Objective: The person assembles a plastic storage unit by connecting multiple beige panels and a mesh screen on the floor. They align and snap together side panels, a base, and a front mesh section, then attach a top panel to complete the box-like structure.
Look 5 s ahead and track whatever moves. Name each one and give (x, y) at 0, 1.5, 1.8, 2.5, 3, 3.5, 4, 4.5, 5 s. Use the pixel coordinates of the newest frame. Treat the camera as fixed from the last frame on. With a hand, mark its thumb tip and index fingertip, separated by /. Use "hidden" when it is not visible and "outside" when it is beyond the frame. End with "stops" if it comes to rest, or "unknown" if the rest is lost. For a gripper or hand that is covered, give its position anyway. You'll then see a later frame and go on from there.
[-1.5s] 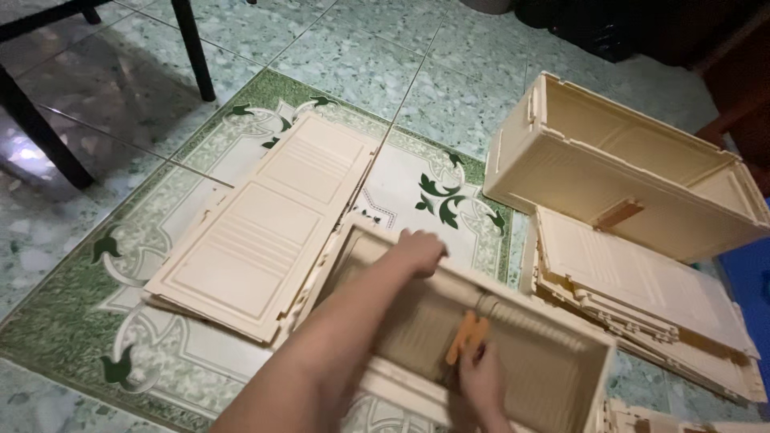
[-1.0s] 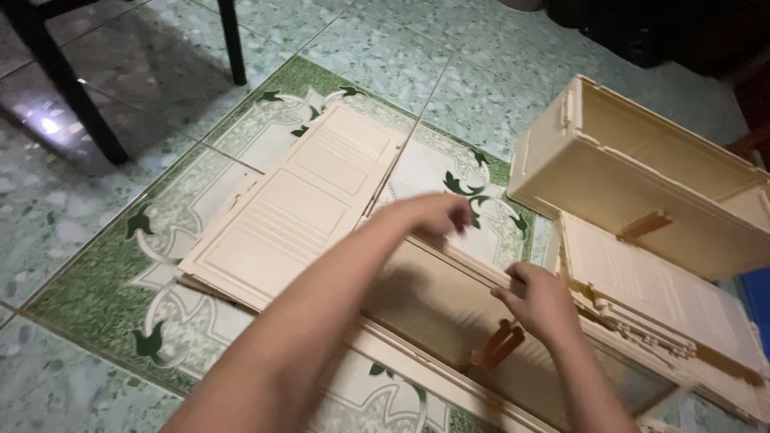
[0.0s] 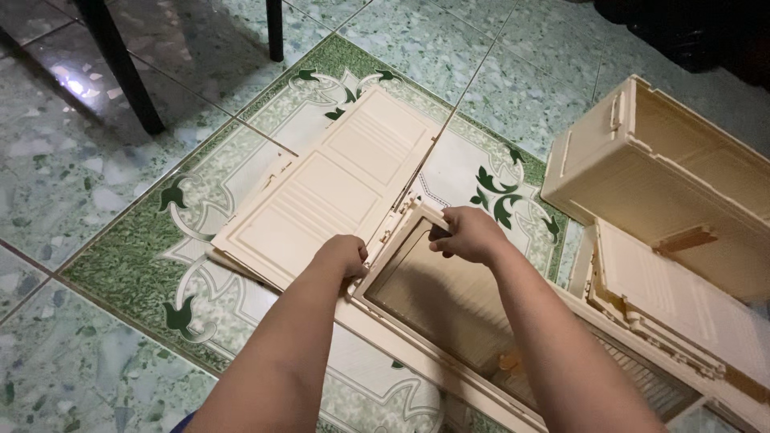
translucent brown door panel with orange handles: (517, 355) (524, 329) (523, 326) (523, 328) (510, 325) (507, 329) (497, 332) (489, 331) (488, 332)
left hand: (363, 277)/(361, 262) (362, 272)/(358, 276) (361, 269)/(360, 276) (358, 271)/(353, 280) (363, 267)/(368, 249) (377, 268)/(384, 263) (391, 255)/(380, 254) (385, 255)/(373, 252) (385, 259)/(374, 264)
right hand: (432, 247)/(438, 238) (375, 267)/(365, 254) (374, 263)/(369, 263) (371, 259)/(369, 260) (378, 266)/(373, 256) (387, 267)/(379, 245) (401, 361)/(401, 352) (405, 365)/(403, 353) (414, 353)/(407, 355)

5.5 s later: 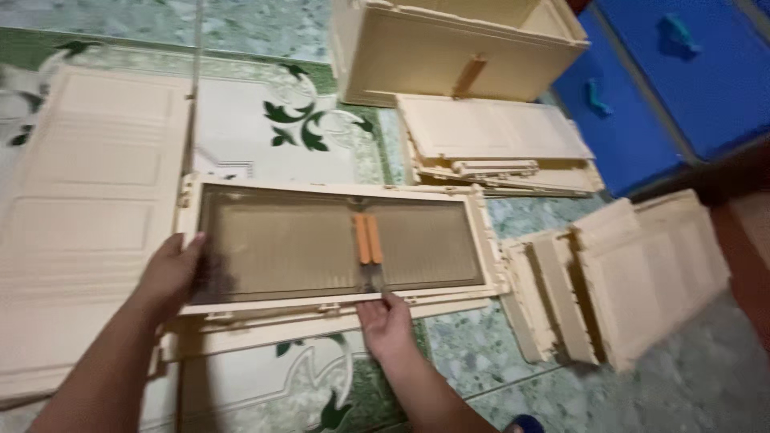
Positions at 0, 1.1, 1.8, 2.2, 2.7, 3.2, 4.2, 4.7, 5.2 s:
translucent brown door panel with orange handles: (354, 242) (325, 230) (162, 125) (107, 187) (101, 203) (69, 204) stops
beige rimmed base tray: (487, 247) (487, 247) (487, 247) (487, 247) (487, 247) (338, 257) (350, 238) (296, 150) (191, 146)
smooth flat beige lid panel: (331, 327) (331, 327) (331, 327) (331, 327) (331, 327) (331, 327) (331, 327) (331, 327) (314, 282)
left hand: (201, 237)/(203, 245) (136, 231)/(152, 235) outside/(18, 259) (63, 346)/(82, 340) (49, 372)/(6, 415) (196, 248)/(170, 249) (198, 217)/(178, 209) (26, 147)/(44, 157) outside
right hand: (387, 296)/(377, 295) (446, 269)/(447, 263) (177, 201)/(181, 176) (170, 230)/(166, 213) (146, 264)/(168, 246) (374, 235)/(385, 210) (504, 236)/(511, 225) (520, 133)/(523, 121) (354, 284)/(343, 256)

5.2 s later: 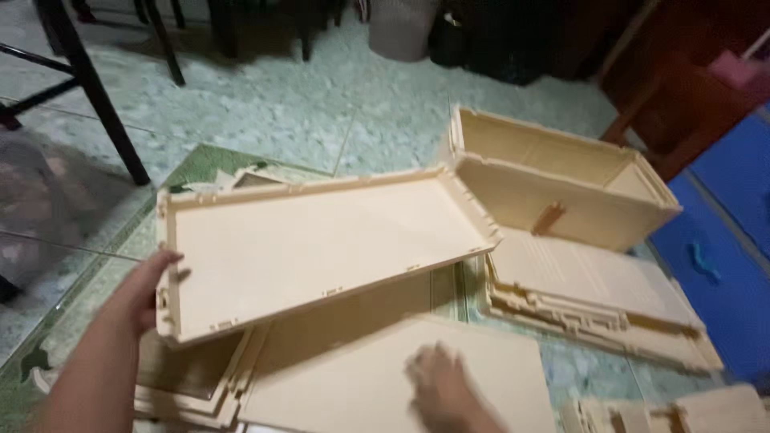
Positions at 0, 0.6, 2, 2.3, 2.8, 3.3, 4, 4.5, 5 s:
translucent brown door panel with orange handles: (192, 367) (192, 367) (192, 367) (192, 367) (229, 265) (263, 186) (384, 209) (388, 181) (388, 181)
beige rimmed base tray: (327, 249) (285, 238) (377, 239) (369, 327) stops
smooth flat beige lid panel: (391, 385) (391, 373) (366, 314) (366, 314) (366, 314) (366, 314) (366, 314) (393, 377) (434, 426)
stack of ribbed beige panels: (205, 413) (205, 413) (205, 413) (205, 413) (285, 287) (237, 337) (372, 313) stops
left hand: (179, 257)/(184, 258) (200, 299)/(203, 296) (363, 325)/(353, 343) (240, 249)/(200, 238) (173, 306)/(146, 282) (201, 228)/(203, 234) (354, 232)/(332, 238) (342, 259)/(331, 241) (264, 391)/(251, 370)
right hand: (420, 405)/(415, 370) (365, 348)/(380, 336) (431, 289)/(435, 281) (337, 297)/(348, 275) (233, 352)/(268, 345) (281, 282)/(334, 268) (397, 262)/(410, 270) (458, 315)/(480, 309) outside

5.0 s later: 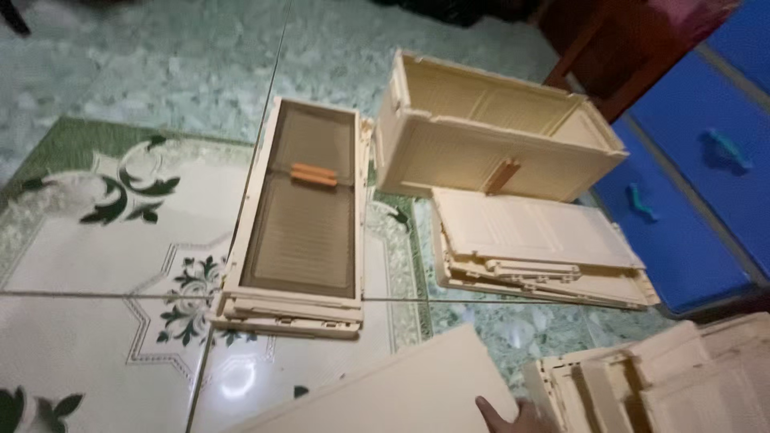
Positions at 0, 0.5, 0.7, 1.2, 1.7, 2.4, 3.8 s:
smooth flat beige lid panel: (385, 403) (361, 321) (363, 256) (361, 229) (369, 255) (397, 251) (397, 251)
left hand: (181, 412)/(162, 390) (189, 341)/(178, 316) (197, 245)/(185, 262) (242, 219)/(228, 243) (228, 250)/(216, 234) (365, 108)/(363, 86) (389, 83)/(379, 58)
right hand: (472, 390)/(516, 393) (544, 299)/(548, 330) (533, 250)/(557, 261) (489, 305)/(514, 284) (449, 241)/(466, 204) (466, 160)/(483, 129) (407, 127)/(405, 131)

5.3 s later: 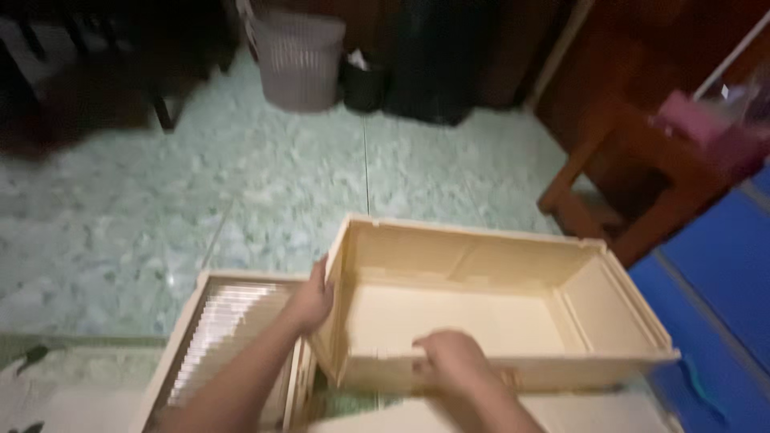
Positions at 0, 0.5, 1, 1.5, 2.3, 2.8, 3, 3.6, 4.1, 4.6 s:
open beige storage box: (481, 307) (465, 302) (456, 326) (442, 317) (427, 312) (430, 316) (434, 319) (438, 300) (453, 303) (456, 302)
beige door panel with orange handles: (499, 375) (486, 371) (483, 376) (448, 379) (455, 404) (447, 406) (438, 401) (456, 393) (445, 397) (448, 395)
left hand: (334, 278)/(326, 249) (320, 283)/(314, 262) (315, 298)/(304, 273) (529, 381)/(528, 332) (577, 381)/(555, 377) (581, 385)/(563, 380) (578, 387)/(561, 379) (673, 393)/(659, 383) (666, 388)/(669, 382) (671, 388)/(667, 384)
right hand: (416, 366)/(416, 348) (432, 363)/(423, 346) (489, 362)/(507, 315) (577, 351)/(599, 329) (655, 350)/(655, 349) (660, 351)/(660, 351) (666, 356)/(665, 359) (674, 362)/(667, 370) stops

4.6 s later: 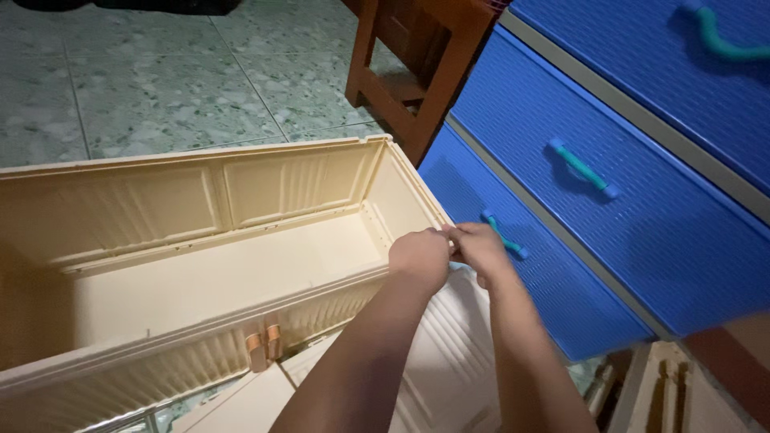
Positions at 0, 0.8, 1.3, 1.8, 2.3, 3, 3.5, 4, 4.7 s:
open beige storage box: (205, 255) (208, 251) (216, 249) (211, 244) (198, 251) (214, 225) stops
beige door panel with orange handles: (263, 345) (264, 340) (254, 338) (236, 304) (255, 285) (246, 273) (247, 273) (241, 271) (240, 273)
left hand: (439, 254)/(438, 250) (434, 253)/(435, 249) (417, 221)/(415, 223) (356, 232)/(364, 210) (173, 257)/(156, 234) (168, 239)/(155, 214) (255, 236)/(236, 208) (341, 232)/(321, 212) (339, 229)/(315, 217)
right hand: (445, 226)/(441, 238) (445, 220)/(440, 229) (452, 222)/(448, 238) (444, 222)/(450, 228) (413, 246)/(417, 225) (338, 352)/(340, 317) (343, 356)/(356, 311) (345, 355)/(364, 305) (350, 354)/(366, 300)

